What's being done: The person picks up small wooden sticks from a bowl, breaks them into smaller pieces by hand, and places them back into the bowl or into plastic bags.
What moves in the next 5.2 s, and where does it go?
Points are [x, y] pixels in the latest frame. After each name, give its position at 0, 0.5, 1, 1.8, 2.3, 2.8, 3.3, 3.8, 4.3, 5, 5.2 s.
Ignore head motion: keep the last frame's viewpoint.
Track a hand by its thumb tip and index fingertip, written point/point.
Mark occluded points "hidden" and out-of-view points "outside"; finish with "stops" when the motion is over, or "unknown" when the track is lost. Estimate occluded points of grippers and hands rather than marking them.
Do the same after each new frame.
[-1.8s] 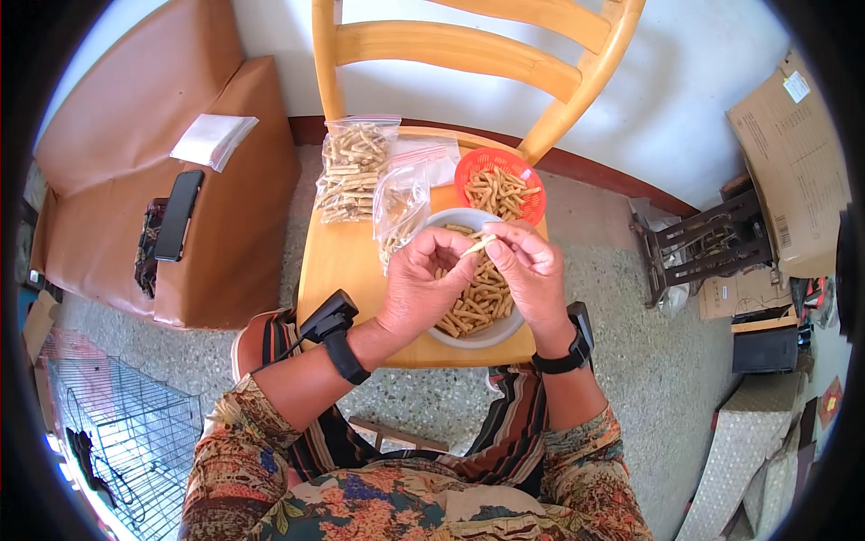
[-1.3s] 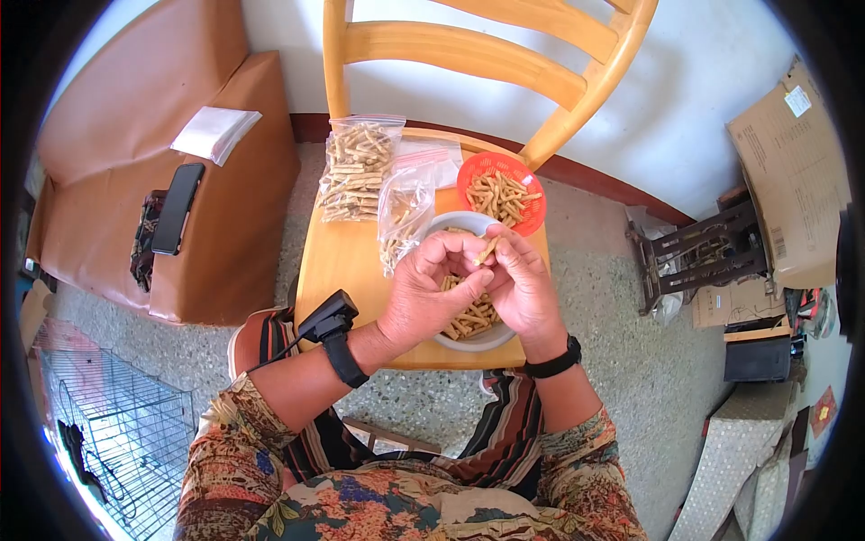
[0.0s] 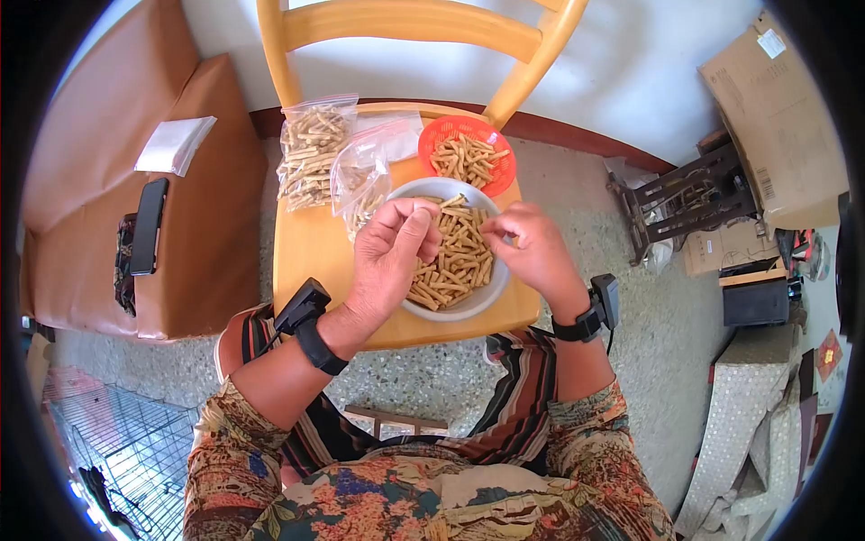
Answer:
small wooden stick: hidden [476, 220] [455, 224] [450, 223] [458, 223] [480, 187] hidden hidden hidden hidden hidden
small wooden stick: hidden hidden hidden hidden hidden hidden hidden hidden [437, 212] [456, 212] [460, 212]
left hand: [421, 213]/[436, 213] [430, 212]/[441, 209] [451, 235]/[451, 217] [446, 226]/[446, 196] [451, 231]/[456, 221] [451, 236]/[456, 235] [468, 260]/[472, 260] [481, 305]/[483, 299] [481, 289]/[486, 282] [436, 223]/[442, 210] [440, 225]/[447, 215]
right hand: [495, 234]/[492, 225] [475, 226]/[478, 222] [466, 231]/[463, 222] [457, 244]/[457, 220] [464, 234]/[459, 214] [484, 196]/[486, 179] [414, 168]/[411, 154] [484, 221]/[484, 211] [450, 226]/[451, 214] [466, 223]/[463, 204] [468, 218]/[466, 203]

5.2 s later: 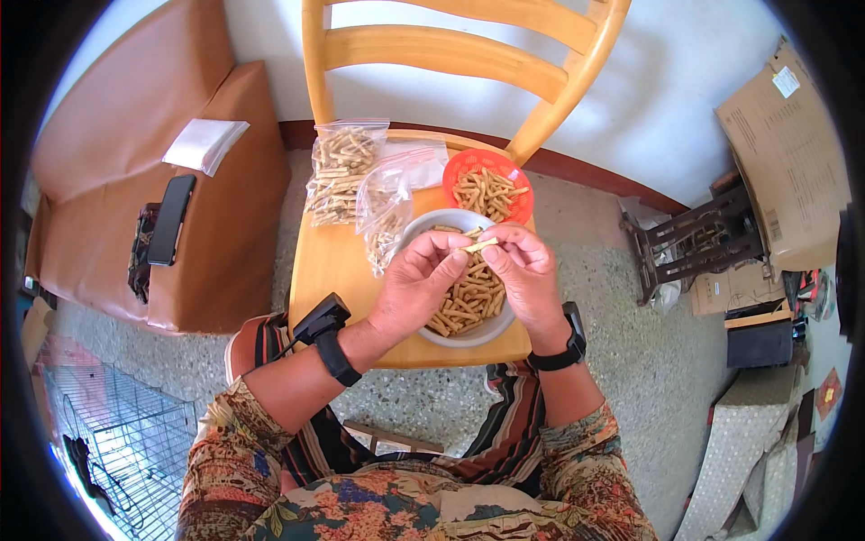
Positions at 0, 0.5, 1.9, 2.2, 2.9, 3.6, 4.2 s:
small wooden stick: [480, 245] [476, 241] [471, 243] [413, 183] hidden hidden hidden
left hand: [460, 256]/[467, 246] [457, 252]/[465, 251] [455, 249]/[455, 241] [480, 280]/[487, 269] [432, 231]/[439, 227] [443, 239]/[451, 235] [451, 243]/[460, 236]
right hand: [486, 251]/[486, 237] [482, 248]/[484, 233] [483, 252]/[488, 239] [437, 186]/[431, 163] [496, 261]/[490, 254] [489, 269]/[487, 258] [491, 236]/[486, 230]

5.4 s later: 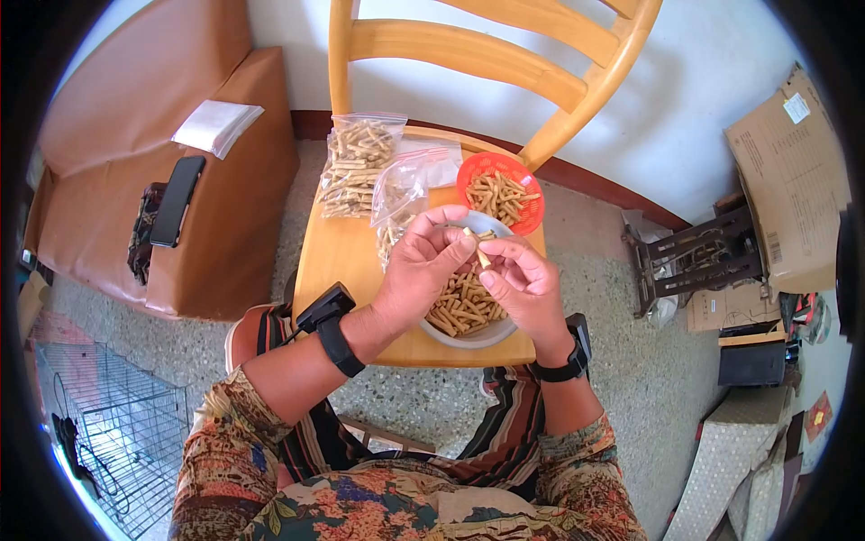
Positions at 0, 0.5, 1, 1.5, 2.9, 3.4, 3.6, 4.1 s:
small wooden stick: [477, 249] [495, 256] [500, 264] [507, 271] [504, 260] [489, 248] [470, 194] hidden
left hand: [467, 238]/[471, 223] [481, 259]/[487, 258] [491, 274]/[499, 274] [489, 272]/[500, 283] [487, 270]/[491, 276] [480, 262]/[481, 252] [471, 257]/[476, 246] [495, 294]/[500, 298]
right hand: [485, 276]/[485, 249] [498, 265]/[499, 248] [511, 261]/[501, 244] [521, 263]/[510, 257] [527, 252]/[510, 246] [511, 241]/[507, 231] [492, 190]/[493, 181] [426, 189]/[428, 181]

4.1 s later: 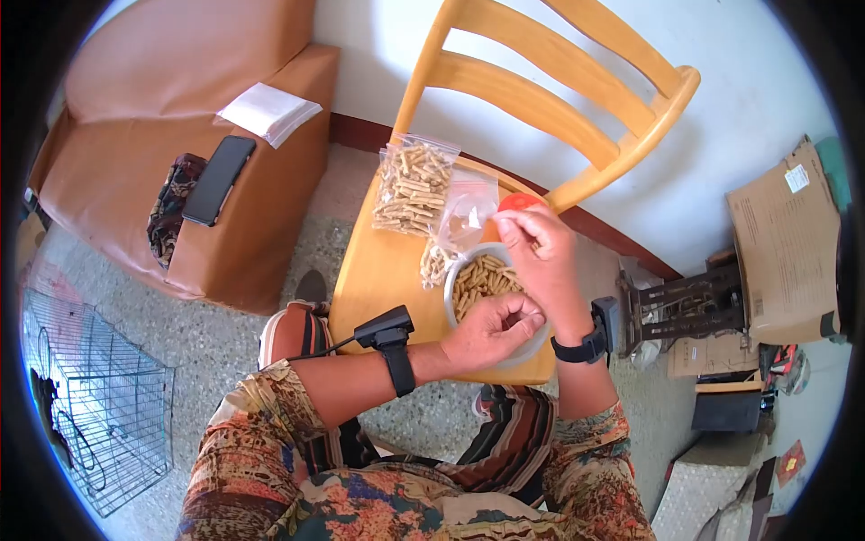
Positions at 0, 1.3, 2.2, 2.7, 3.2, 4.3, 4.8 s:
small wooden stick: hidden [510, 292] [531, 283] [528, 285] [525, 285] [536, 256] hidden
left hand: [538, 320]/[540, 324] [535, 390]/[534, 388] [520, 293]/[522, 287] [520, 296]/[523, 288] [525, 294]/[527, 274] [516, 286]/[519, 311] [515, 288]/[523, 317]
right hand: [500, 226]/[500, 219] [523, 295]/[524, 292] [538, 288]/[538, 272] [534, 290]/[537, 280] [527, 289]/[524, 280] [550, 264]/[548, 253] [493, 214]/[493, 208]

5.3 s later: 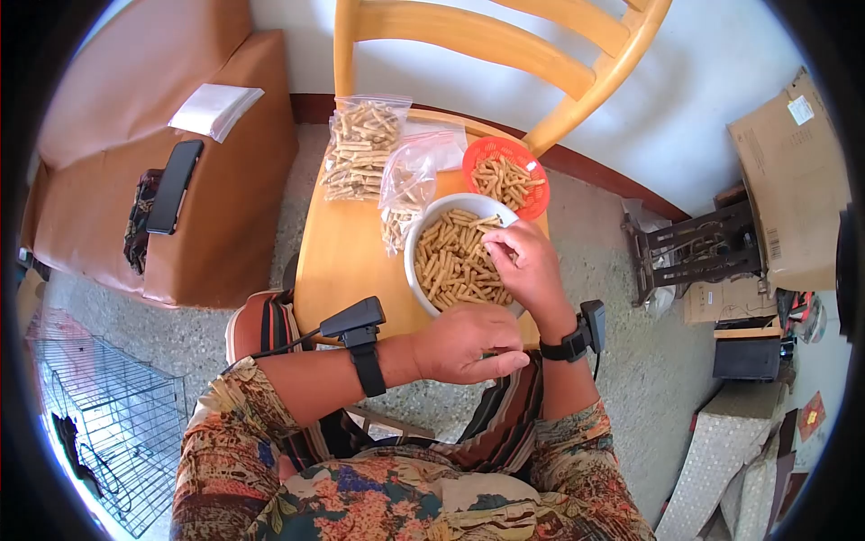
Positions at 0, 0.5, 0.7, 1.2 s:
small wooden stick: hidden [492, 244] [519, 233] [508, 242]
left hand: [520, 362]/[508, 355] [518, 355]/[508, 352] [498, 282]/[501, 275] [492, 254]/[496, 247]
right hand: [494, 246]/[495, 237] [495, 249]/[498, 242] [528, 230]/[522, 224] [517, 249]/[512, 234]

